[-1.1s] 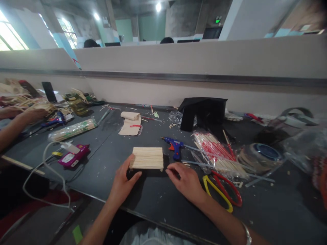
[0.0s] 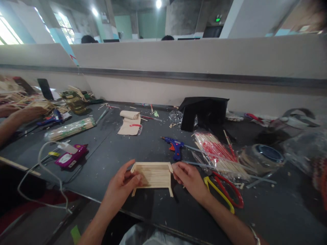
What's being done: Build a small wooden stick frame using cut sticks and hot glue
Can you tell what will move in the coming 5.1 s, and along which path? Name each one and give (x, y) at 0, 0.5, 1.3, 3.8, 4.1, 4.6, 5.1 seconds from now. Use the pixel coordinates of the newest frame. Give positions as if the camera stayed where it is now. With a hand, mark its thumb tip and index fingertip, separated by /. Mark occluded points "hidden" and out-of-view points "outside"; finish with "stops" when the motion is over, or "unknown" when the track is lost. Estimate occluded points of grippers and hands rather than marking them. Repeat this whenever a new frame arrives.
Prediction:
wooden stick frame: (152, 176) (146, 176) (150, 169) stops
thin wooden stick: (227, 140) (227, 140) (227, 140) (227, 134) (225, 127) (167, 213) (113, 192)
clear plastic stick wrapper: (228, 142) (228, 142) (228, 142) (228, 134) (225, 127) (169, 213) (210, 221)
left hand: (140, 174)/(135, 161) (128, 168)/(125, 161) (139, 156)/(139, 159) (140, 157)/(139, 157) (140, 157)/(140, 158) (148, 213)/(155, 199) (90, 213)/(100, 202)
right hand: (173, 164)/(174, 176) (172, 167)/(169, 168) (165, 156)/(162, 158) (222, 135)/(226, 131) (222, 133)/(225, 132) (186, 214)/(186, 224) (226, 225)/(209, 220)

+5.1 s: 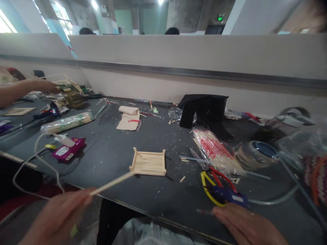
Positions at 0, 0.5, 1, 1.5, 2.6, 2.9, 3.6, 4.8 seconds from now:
thin wooden stick: (110, 184) (158, 200) (151, 172) (149, 171) (154, 171) (153, 170) (152, 169) (179, 186)
clear plastic stick wrapper: (205, 212) (164, 192) stops
left hand: (87, 203)/(97, 193) (148, 204)/(153, 203) (135, 175)/(136, 164) (135, 173)/(136, 170) (135, 171)/(135, 171) (135, 171)/(135, 171) (135, 170)/(135, 171) (176, 189)/(176, 190)
right hand: (220, 215)/(204, 211) (178, 197)/(166, 193) (171, 178)/(165, 175) (170, 179)/(160, 174) (168, 173)/(166, 166) (167, 172)/(163, 168) (167, 171)/(161, 169) (188, 188)/(182, 170)

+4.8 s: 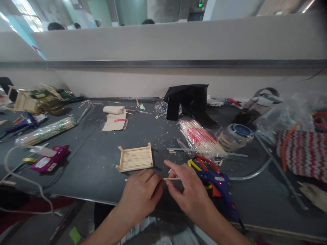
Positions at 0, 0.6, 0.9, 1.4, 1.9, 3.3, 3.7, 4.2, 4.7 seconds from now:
blue hot glue gun: (218, 184) (216, 181) (215, 184) (258, 133) (243, 127) stops
red and yellow scissors: (196, 163) (196, 163) (196, 163) (196, 163) (196, 163) (193, 164) (174, 162) stops
thin wooden stick: (162, 179) (167, 169) (166, 159) (161, 157) (162, 151) (153, 132) (161, 139) (163, 142) (164, 142)
left hand: (161, 182)/(162, 183) (158, 173)/(161, 174) (158, 163)/(159, 168) (153, 161)/(152, 163) (153, 156)/(154, 159) (147, 136)/(149, 143) (156, 141)/(160, 149) (157, 145)/(163, 154) (160, 144)/(163, 153)
right hand: (172, 179)/(165, 164) (216, 183)/(214, 171) (218, 193)/(227, 178) (260, 141)/(270, 130) (241, 127)/(246, 121) (184, 175)/(178, 158) (169, 163)/(165, 149) (171, 163)/(163, 146) (173, 165)/(163, 152)

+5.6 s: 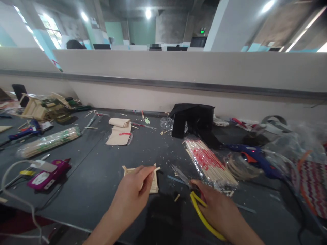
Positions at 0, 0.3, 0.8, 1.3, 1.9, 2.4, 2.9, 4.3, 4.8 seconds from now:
red and yellow scissors: (194, 192) (200, 201) (204, 204) stops
thin wooden stick: (155, 170) (170, 195) (168, 211) (139, 193) (138, 191) (139, 191) (138, 191) (139, 190) (138, 189)
left hand: (153, 175)/(160, 170) (165, 199)/(172, 198) (159, 217)/(162, 220) (124, 199)/(126, 187) (125, 194)/(127, 191) (125, 193)/(127, 194) stops
right hand: (198, 197)/(191, 184) (204, 203)/(198, 189) (181, 208)/(177, 212) (157, 194)/(153, 197) (153, 192)/(151, 196) (155, 191)/(152, 194) (154, 191)/(151, 185) (157, 191)/(154, 192) (156, 190)/(150, 188)

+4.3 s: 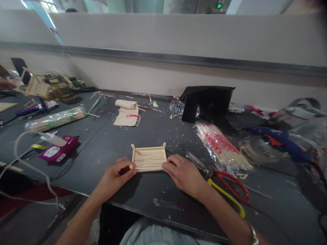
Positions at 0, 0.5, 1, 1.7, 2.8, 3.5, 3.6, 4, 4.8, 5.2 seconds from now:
red and yellow scissors: (218, 180) (218, 180) (218, 180) (218, 180) (218, 182) (225, 208) (224, 206) (226, 210) (223, 207) (227, 210)
thin wooden stick: (149, 167) (148, 166) (148, 167) (147, 167) (198, 187) (196, 187) (199, 186) (208, 190) (208, 191) (211, 187)
left hand: (136, 170)/(136, 171) (135, 169)/(135, 170) (135, 170)/(135, 169) (134, 170)/(135, 170) (204, 190)/(209, 189) (210, 190)/(212, 191) (211, 191)/(213, 195) (216, 201)/(220, 194) (216, 200)/(222, 195) (209, 192)/(213, 200)
right hand: (168, 169)/(164, 170) (167, 168)/(160, 166) (166, 167)/(160, 166) (167, 167)/(161, 166) (222, 189)/(219, 175) (229, 209)/(217, 180) (225, 208)/(214, 180) (221, 206)/(211, 184) (237, 217)/(213, 180) (235, 210)/(217, 181)

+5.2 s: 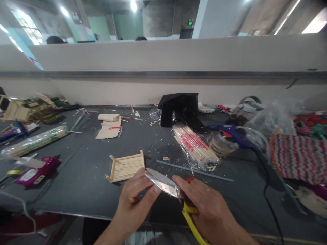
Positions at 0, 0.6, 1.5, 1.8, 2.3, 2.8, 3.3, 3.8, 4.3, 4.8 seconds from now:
red and yellow scissors: (183, 200) (188, 184) (173, 194) (172, 195) (173, 193) (176, 192) (179, 193) (178, 192) (172, 186) (183, 177)
thin wooden stick: (157, 181) (161, 176) (150, 176) (149, 177) hidden hidden hidden hidden (148, 176) (147, 174)
left hand: (160, 186)/(163, 192) (161, 178)/(168, 178) (152, 178)/(154, 174) (151, 180)/(154, 178) (151, 177)/(154, 180) (153, 183)/(159, 184) (155, 186)/(160, 186) (154, 184)/(158, 191) (137, 168)/(140, 172) (131, 169)/(136, 170)
right hand: (192, 200)/(174, 177) (175, 179)/(173, 167) (181, 198)/(166, 172) (181, 198)/(165, 172) (180, 195)/(168, 172) (184, 192)/(166, 172) (186, 191)/(166, 171) (186, 193)/(168, 173) (161, 182)/(158, 172) (170, 170)/(169, 162)

